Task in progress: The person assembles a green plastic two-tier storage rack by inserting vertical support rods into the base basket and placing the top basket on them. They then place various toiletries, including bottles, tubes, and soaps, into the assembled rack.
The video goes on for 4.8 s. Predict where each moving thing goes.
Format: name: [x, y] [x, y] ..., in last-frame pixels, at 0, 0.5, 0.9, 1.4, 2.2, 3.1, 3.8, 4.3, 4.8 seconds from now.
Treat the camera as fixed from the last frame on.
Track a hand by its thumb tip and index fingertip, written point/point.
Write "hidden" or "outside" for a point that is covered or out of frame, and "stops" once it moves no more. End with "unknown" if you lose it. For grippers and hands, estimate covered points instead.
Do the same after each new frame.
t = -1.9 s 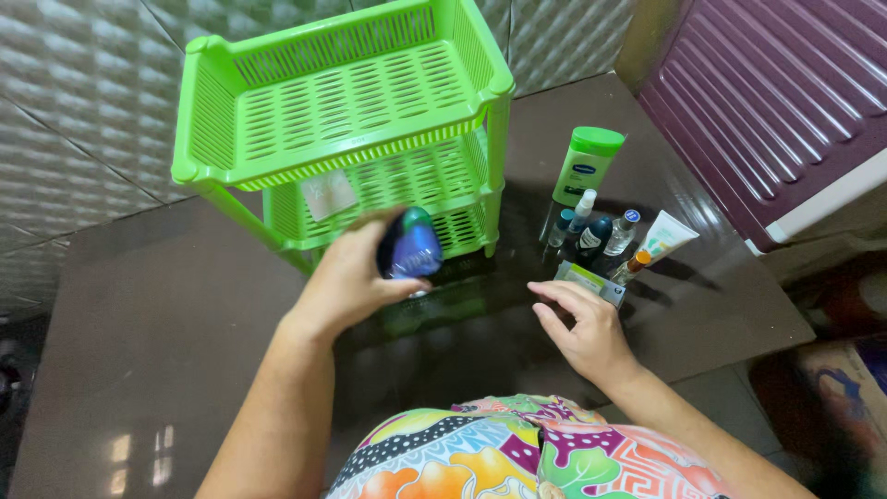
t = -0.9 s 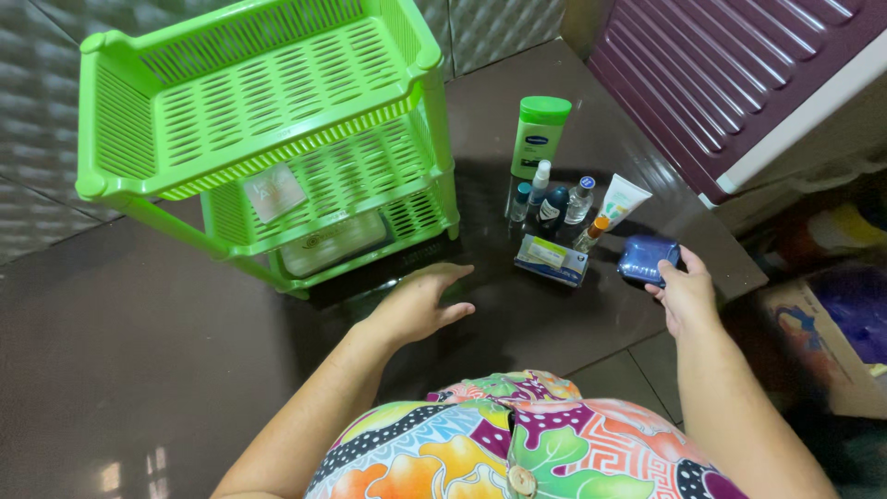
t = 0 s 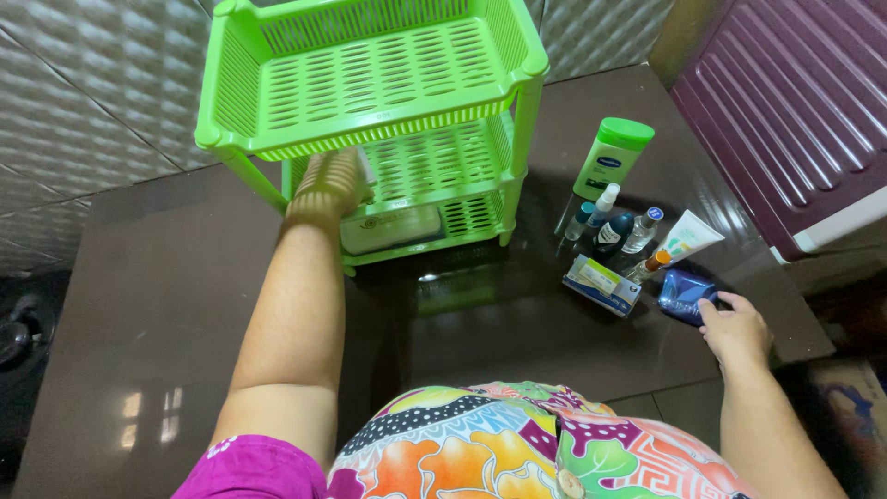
translucent pink square box: [353, 166] [360, 161] [504, 260] [673, 289] [696, 288] [669, 304] stops
pale green rectangular case: [392, 231] [392, 231] [392, 231] [392, 231] [392, 231] [387, 224] [314, 286] [265, 302] [261, 303]
left hand: [370, 194]/[352, 165] [375, 176]/[354, 168] [492, 298]/[492, 229] [571, 319]/[579, 252] [479, 292]/[473, 260] [400, 243]/[375, 219] [341, 313]/[310, 280] [300, 323]/[261, 298] [299, 326]/[258, 299]
right hand: [701, 303]/[720, 296] [729, 299]/[745, 291] [657, 280]/[653, 267] [699, 297]/[699, 276] [716, 295]/[729, 282] [590, 275]/[584, 260] [421, 322]/[410, 301] [439, 237]/[444, 212] [442, 251]/[434, 212]

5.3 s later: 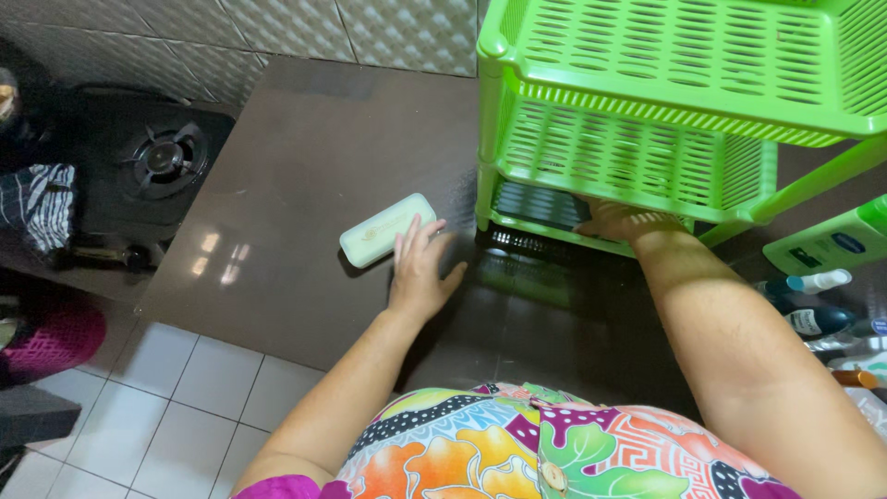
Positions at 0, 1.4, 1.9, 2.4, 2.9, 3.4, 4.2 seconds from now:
long blue glasses case: [543, 207] [409, 249] [375, 230] [382, 228] [378, 220] [374, 207] [355, 214]
pale oval glasses case with logo: hidden hidden hidden hidden hidden [571, 228] [400, 286]
left hand: [461, 270]/[452, 234] [369, 255]/[377, 248] [340, 237]/[343, 234] [377, 248]/[331, 229] [376, 256]/[336, 219] [367, 247]/[307, 209] [397, 311]/[373, 280]
right hand: [568, 230]/[567, 172] [539, 308]/[536, 266] [555, 303]/[552, 274] [574, 213]/[585, 186] [542, 174]/[557, 139] [581, 266]/[606, 215] [434, 304]/[418, 256]

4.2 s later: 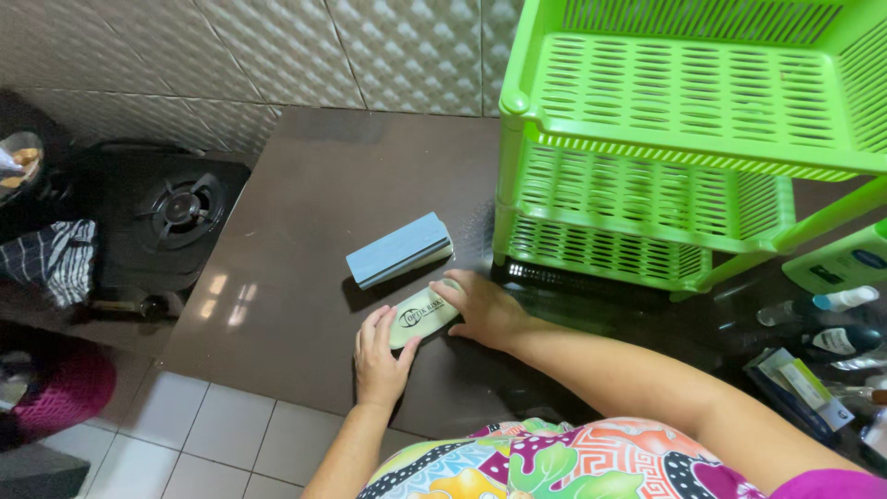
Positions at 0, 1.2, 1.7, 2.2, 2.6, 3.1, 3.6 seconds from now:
pale oval glasses case with logo: [420, 315] [392, 302] stops
green plastic rack basket: [693, 90] [668, 76] [675, 75] [678, 77] [663, 66] [638, 63] [638, 57]
left hand: [416, 340]/[392, 309] [497, 128]/[492, 107] [500, 121]/[501, 115] [507, 127]/[494, 104] [568, 209]/[555, 181] [801, 201]/[816, 169] [800, 204]/[802, 184]
right hand: [452, 332]/[436, 285] [478, 146]/[477, 80] [479, 111]/[493, 98] [477, 104]/[486, 81] [860, 134]/outside [819, 140]/[848, 107] [842, 131]/[841, 99]

